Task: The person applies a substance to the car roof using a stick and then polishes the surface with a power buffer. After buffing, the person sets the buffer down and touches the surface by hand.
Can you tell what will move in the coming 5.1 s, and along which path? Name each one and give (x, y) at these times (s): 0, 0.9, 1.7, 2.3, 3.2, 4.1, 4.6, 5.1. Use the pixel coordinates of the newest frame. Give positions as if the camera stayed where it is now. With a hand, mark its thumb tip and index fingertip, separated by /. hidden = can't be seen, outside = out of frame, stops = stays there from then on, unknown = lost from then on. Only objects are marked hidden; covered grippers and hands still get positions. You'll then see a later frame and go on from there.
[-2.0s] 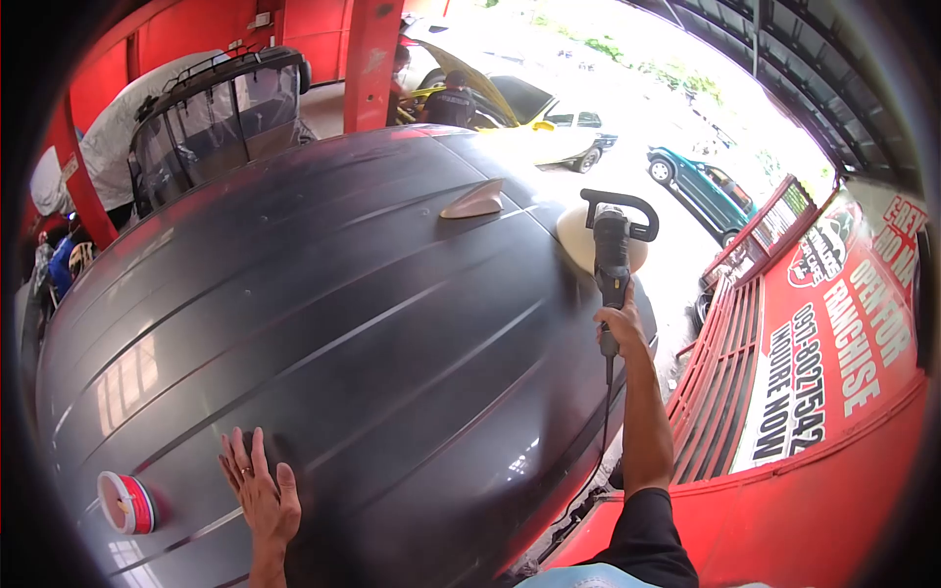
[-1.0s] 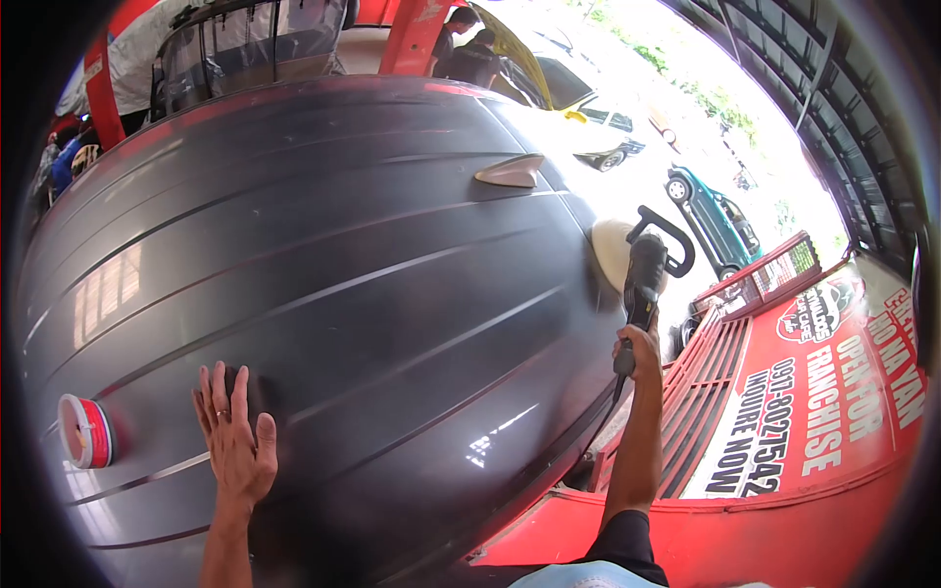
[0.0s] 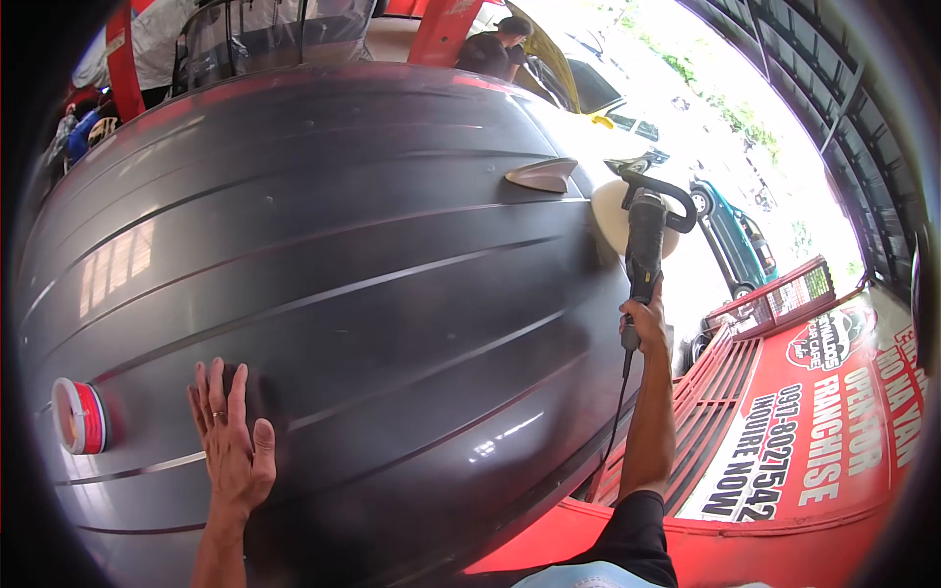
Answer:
power buffer with wool pad: (644, 231) (654, 248) (683, 311) (666, 292) (529, 473) (670, 375) (637, 434) (428, 557)
right hand: (625, 307)/(652, 275) (637, 321)/(657, 294) (658, 369)/(668, 352) (643, 347)/(659, 316) outside/(544, 520) (646, 442)/(653, 421) (614, 527)/(618, 497) outside/(495, 585)

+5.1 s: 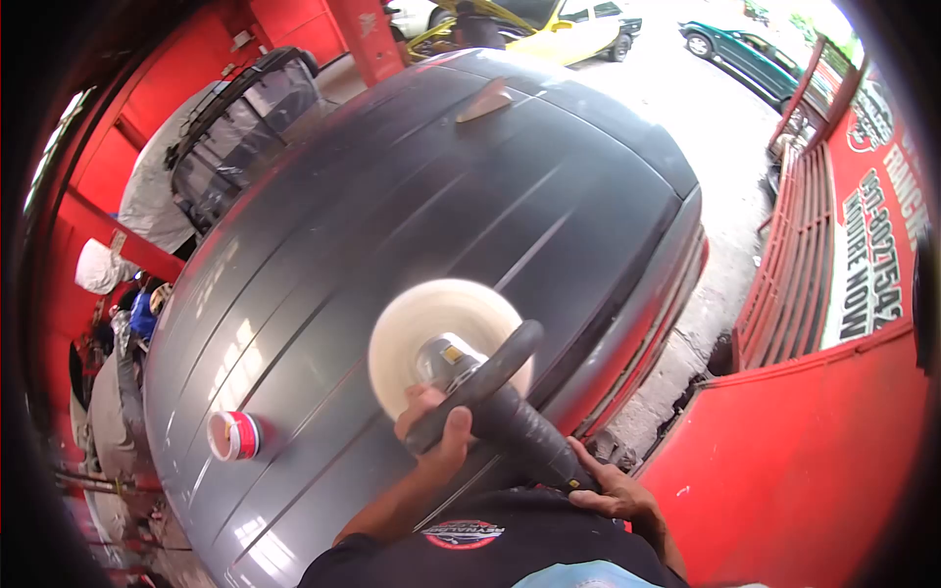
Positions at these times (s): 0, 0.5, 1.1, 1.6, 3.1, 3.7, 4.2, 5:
power buffer with wool pad: (478, 390) (590, 291) (552, 367) (467, 266) (474, 194) (405, 265) (493, 182) (337, 318)
left hand: (468, 398)/(461, 405) (601, 283)/(583, 287) (566, 386)/(539, 383) (438, 204)/(451, 218) (416, 177)/(429, 196) (347, 281)/(366, 286) (440, 154)/(452, 173) (254, 316)/(277, 324)
right hand: (578, 489)/(580, 430) (626, 413)/(639, 374) (628, 463)/(627, 441) (553, 371)/(555, 319) (563, 284)/(550, 217) (526, 337)/(499, 268) (563, 286)/(563, 218) (436, 395)/(419, 328)

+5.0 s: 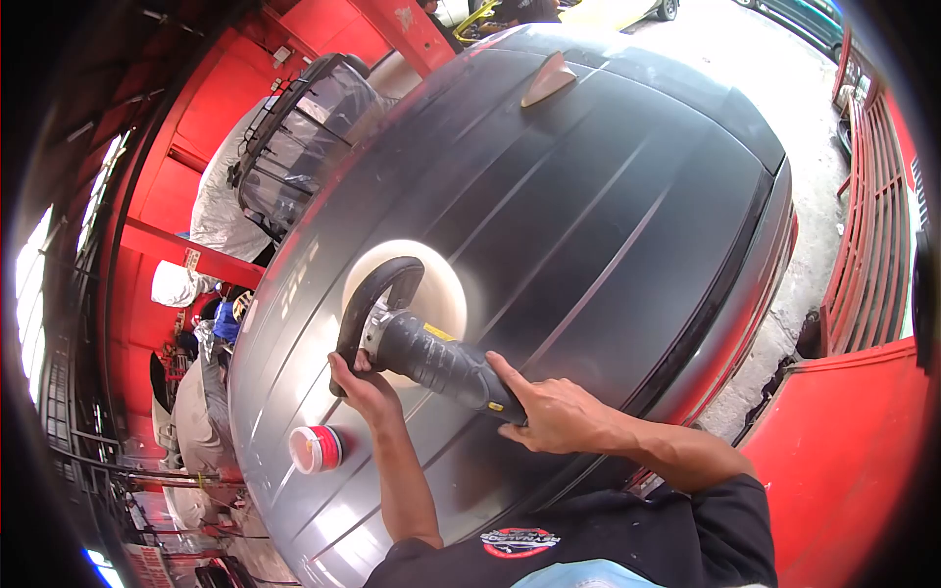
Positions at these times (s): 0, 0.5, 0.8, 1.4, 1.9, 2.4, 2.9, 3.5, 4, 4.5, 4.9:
power buffer with wool pad: (413, 345) (433, 234) (534, 153) (616, 191) (499, 428) (636, 321) (686, 237) (518, 428) (574, 370) (496, 359) (418, 381)
left hand: (325, 347)/(351, 352) (363, 188)/(368, 186) (481, 86)/(489, 91) (570, 110)/(579, 131) (411, 404)/(419, 389) (603, 245)/(604, 258) (689, 148)/(683, 168) (507, 422)/(500, 435) (564, 327)/(567, 336) (436, 298)/(457, 305) (355, 347)/(373, 349)
right hand: (521, 423)/(502, 349) (471, 324)/(493, 267) (557, 232)/(588, 203) (638, 319)/(663, 272) (596, 525)/(603, 455) (656, 455)/(680, 400) (722, 351)/(730, 314) (630, 512)/(647, 450) (651, 484)/(671, 426) (591, 449)/(598, 384) (515, 490)/(521, 436)

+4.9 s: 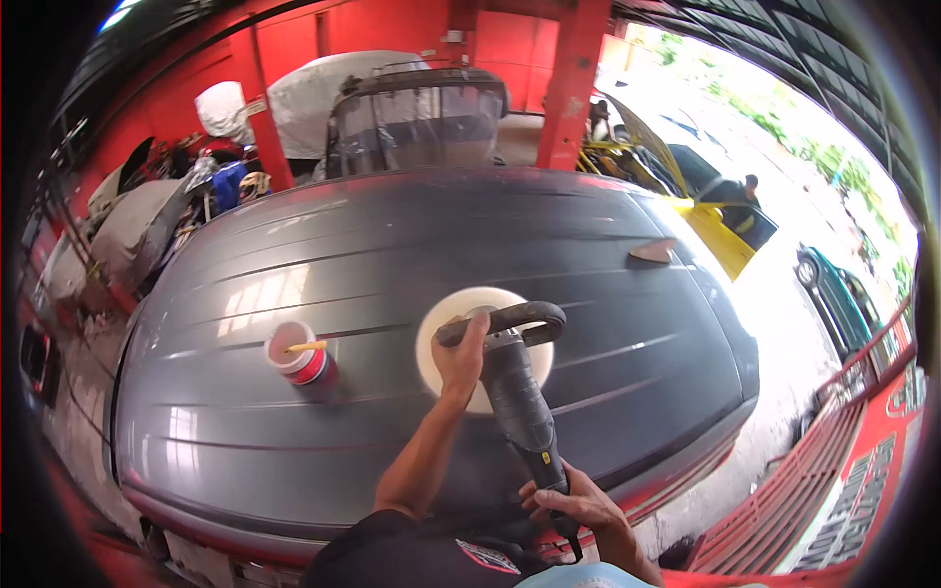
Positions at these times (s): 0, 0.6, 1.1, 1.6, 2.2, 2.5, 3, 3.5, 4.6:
power buffer with wool pad: (507, 369) (409, 323) (417, 327) (423, 318) (421, 332) stops
left hand: (481, 310)/(484, 323) (377, 273)/(368, 277) (361, 491)/(316, 462) (354, 489)/(314, 459) (356, 483)/(320, 456) (348, 480)/(315, 455) outside outside outside
right hand: (534, 490)/(534, 458) (431, 434)/(432, 400) (433, 430)/(437, 409) (429, 422)/(435, 403) (479, 476)/(522, 441) (565, 494)/(585, 473) (563, 489)/(560, 477) (566, 485)/(559, 475) (349, 550)/(343, 529)

